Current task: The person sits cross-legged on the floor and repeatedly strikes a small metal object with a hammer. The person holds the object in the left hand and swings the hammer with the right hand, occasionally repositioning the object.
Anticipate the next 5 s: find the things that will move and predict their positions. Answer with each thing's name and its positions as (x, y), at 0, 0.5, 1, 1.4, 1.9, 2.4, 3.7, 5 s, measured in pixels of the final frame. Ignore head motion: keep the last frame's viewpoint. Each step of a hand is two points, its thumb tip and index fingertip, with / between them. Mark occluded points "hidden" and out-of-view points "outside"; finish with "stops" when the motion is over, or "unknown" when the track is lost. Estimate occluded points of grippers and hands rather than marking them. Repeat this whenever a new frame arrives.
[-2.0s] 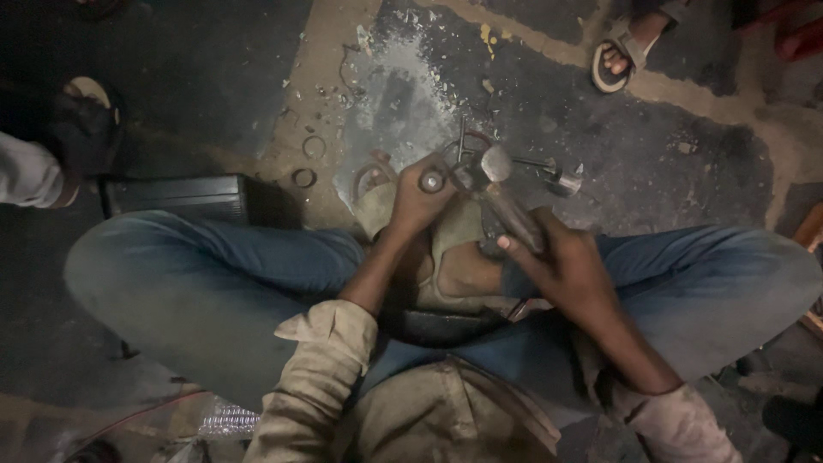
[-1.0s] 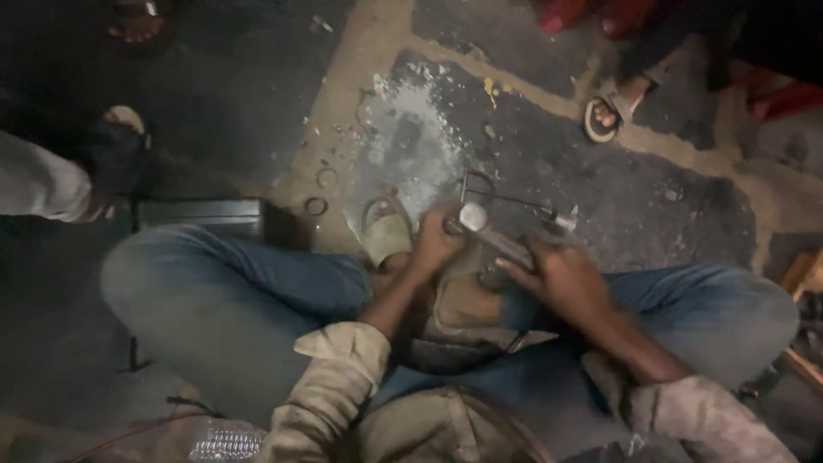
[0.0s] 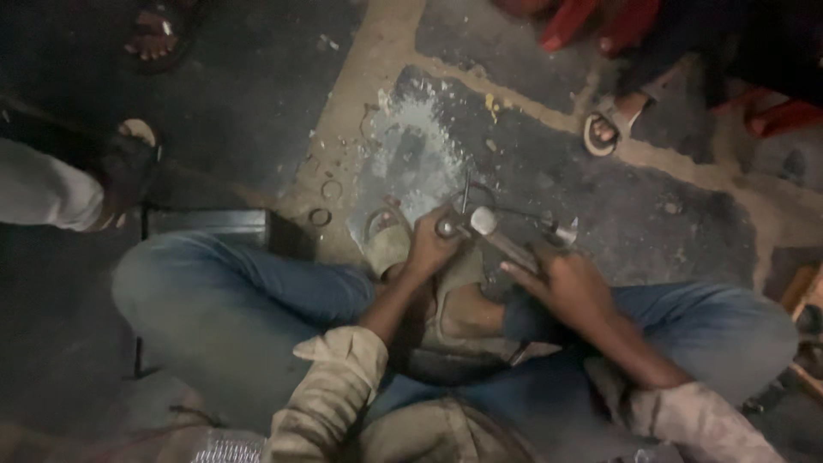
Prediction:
hammer with steel head: (503, 242) (510, 233) (576, 220) (538, 231) (507, 223) (517, 226) (502, 240) (502, 227)
metal rod with cylindrical end: (446, 228) (464, 242) (467, 243) (453, 233) (437, 230) (430, 227) (449, 223) (434, 222)
left hand: (467, 232)/(459, 222) (478, 243)/(474, 224) (481, 238)/(472, 220) (474, 229)/(464, 220) (460, 222)/(450, 220) (456, 217)/(442, 222) (466, 227)/(456, 222) (453, 220)/(443, 220)
right hand: (513, 271)/(535, 257) (531, 264)/(545, 252) (566, 253)/(578, 246) (555, 267)/(565, 249) (524, 254)/(540, 270) (530, 256)/(529, 262) (545, 270)/(550, 248) (512, 255)/(519, 250)

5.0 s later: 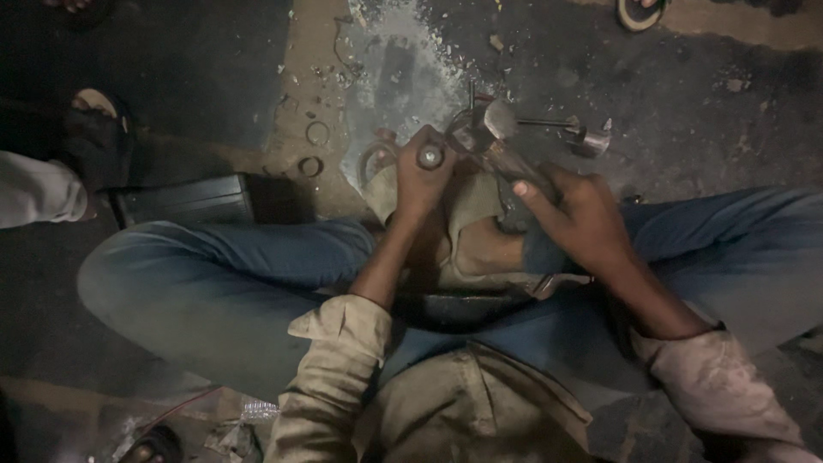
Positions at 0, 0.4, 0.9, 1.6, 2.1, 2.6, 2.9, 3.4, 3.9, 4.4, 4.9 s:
hammer with steel head: (507, 154) (504, 155) (506, 155) (507, 155) (507, 154) (505, 156) (504, 156) (502, 160) (514, 181) (717, 206) (529, 146)
metal rod with cylindrical end: (430, 156) (430, 161) (425, 160) (430, 168) (430, 170) (430, 170) (431, 171) (431, 172) (443, 172) (454, 165) (435, 159)
left hand: (451, 149)/(439, 151) (457, 158)/(442, 157) (460, 159)/(441, 157) (456, 168)/(450, 163) (459, 167)/(461, 154) (456, 169)/(457, 157) (457, 171)/(456, 161) (455, 174)/(450, 165) (469, 177)/(465, 155) (470, 165)/(466, 151) (463, 158)/(455, 156)
right hand: (520, 189)/(530, 179) (519, 190)/(529, 182) (521, 190)/(530, 178) (522, 189)/(529, 176) (524, 188)/(530, 170) (522, 192)/(528, 180) (522, 191)/(531, 185) (519, 196)/(530, 184) (522, 216)/(536, 175) (567, 204)/(584, 195) (553, 173)/(560, 161)

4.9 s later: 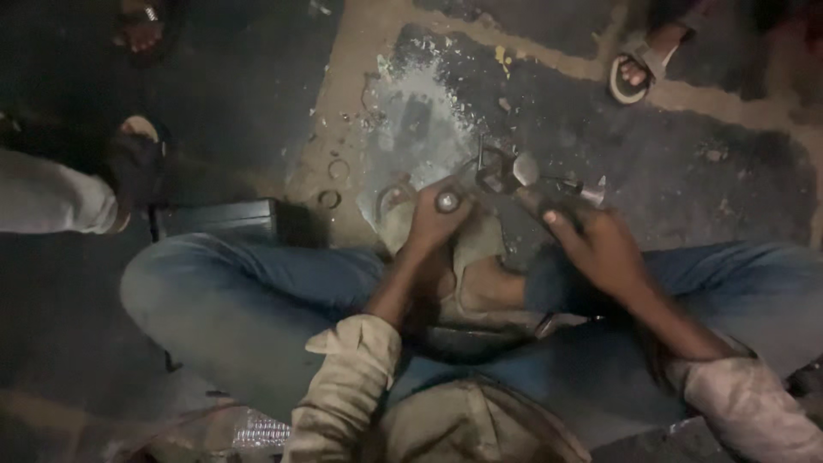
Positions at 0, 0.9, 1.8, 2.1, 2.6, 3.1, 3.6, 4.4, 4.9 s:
hammer with steel head: (530, 195) (519, 226) (567, 195) (539, 212) (525, 211) (532, 202) (371, 452) (560, 284) (570, 271)
metal rod with cylindrical end: (446, 202) (457, 214) (445, 201) (456, 209) (465, 214) (472, 217) (503, 298) (501, 281) (485, 260)
left hand: (471, 203)/(464, 200) (474, 222)/(474, 203) (473, 201)/(468, 197) (480, 210)/(477, 199) (484, 217)/(481, 201) (492, 223)/(491, 204) (498, 306)/(515, 285) (504, 292)/(505, 269) (485, 277)/(502, 245)
right hand: (551, 219)/(556, 210) (528, 258)/(544, 233) (563, 225)/(577, 212) (544, 242)/(562, 222) (548, 244)/(568, 227) (542, 238)/(558, 224) outside/(418, 410) (584, 312)/(585, 332) (595, 293)/(574, 323)

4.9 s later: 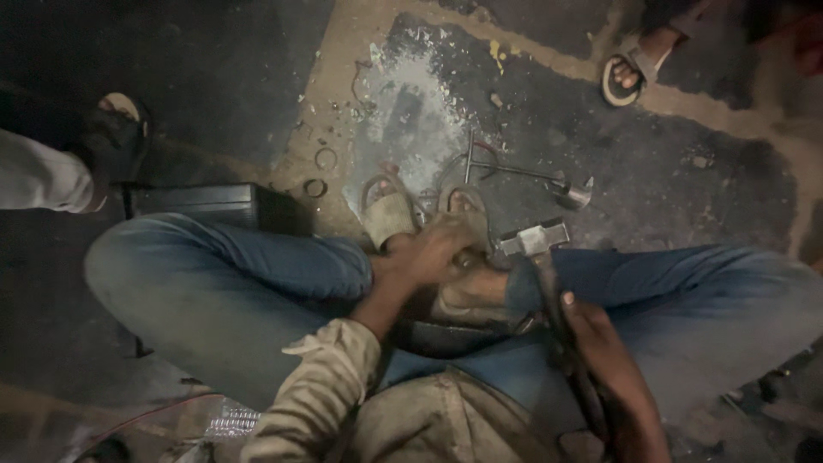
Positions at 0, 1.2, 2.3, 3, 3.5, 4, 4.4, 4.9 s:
hammer with steel head: (547, 273) (544, 272) (191, 390) (305, 357) (469, 256) (493, 216) (504, 233) (494, 227)
metal rod with cylindrical end: (464, 258) (447, 222) (448, 215) (436, 198) (445, 203) stops
left hand: (464, 275)/(482, 245) (466, 232)/(464, 214) (469, 221)/(462, 209) (458, 204)/(456, 194) (456, 206)/(460, 193) (469, 215)/(466, 201) (472, 220)/(470, 185) (468, 214)/(468, 196)
right hand: (569, 296)/(548, 325) (568, 296)/(552, 316) (338, 411)/(313, 366) (371, 427)/(343, 387) (477, 310)/(485, 274) (510, 252)/(527, 222) (543, 253)/(560, 227) (512, 255)/(531, 230)

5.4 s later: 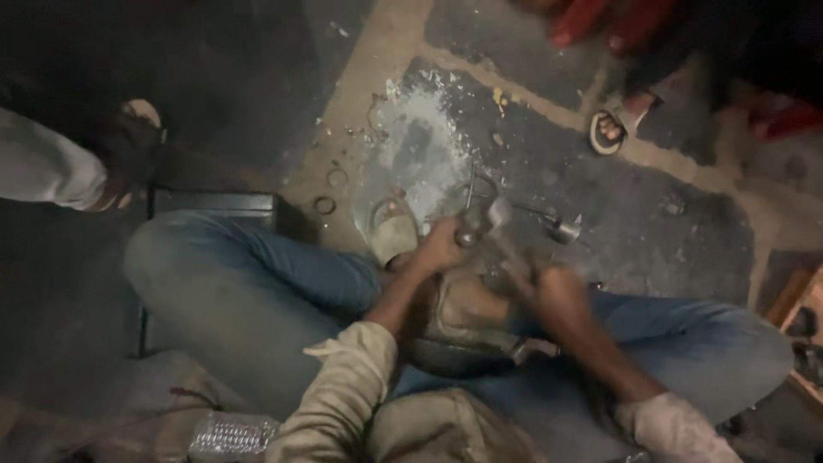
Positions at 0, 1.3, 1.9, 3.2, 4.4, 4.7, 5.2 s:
hammer with steel head: (508, 244) (529, 262) (543, 273) (561, 268) stops
metal rod with cylindrical end: (465, 235) (479, 296) (446, 300) (394, 227) (417, 206) (376, 229) (414, 186)
left hand: (476, 247)/(470, 231) (479, 301)/(491, 273) (456, 343)/(461, 338) (436, 234)/(437, 226) (420, 214)/(423, 198) (427, 222)/(425, 216) (436, 183)/(420, 182)
right hand: (531, 277)/(543, 273) (542, 278)/(544, 279) (561, 300)/(561, 297) (586, 287)/(568, 307) stops

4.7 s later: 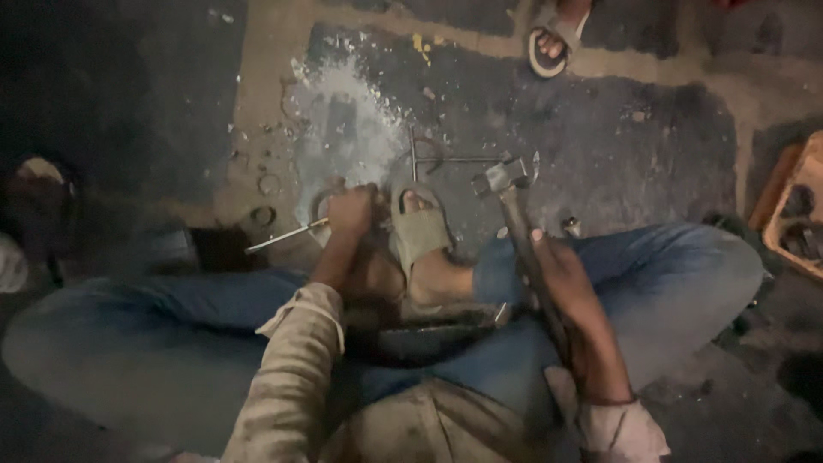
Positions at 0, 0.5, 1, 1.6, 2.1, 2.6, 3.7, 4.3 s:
hammer with steel head: (516, 217) (515, 213) (512, 216) (507, 219) (507, 220) (504, 219) (497, 219) (435, 222)
metal rod with cylindrical end: (324, 223) (339, 170) (357, 198) (359, 202) (344, 217) (352, 209) (364, 207) (397, 210)
left hand: (375, 201)/(373, 194) (361, 161)/(346, 163) (387, 184)/(370, 192) (382, 194)/(373, 198) (363, 205)/(358, 205) (373, 194)/(359, 189) (387, 193)/(371, 181) (413, 210)/(402, 188)
right hand: (540, 233)/(524, 262) (540, 232)/(524, 257) (539, 233)/(525, 257) (534, 236)/(521, 262) (533, 236)/(521, 267) (529, 236)/(518, 266) (518, 242)/(513, 261) (454, 255)/(474, 226)

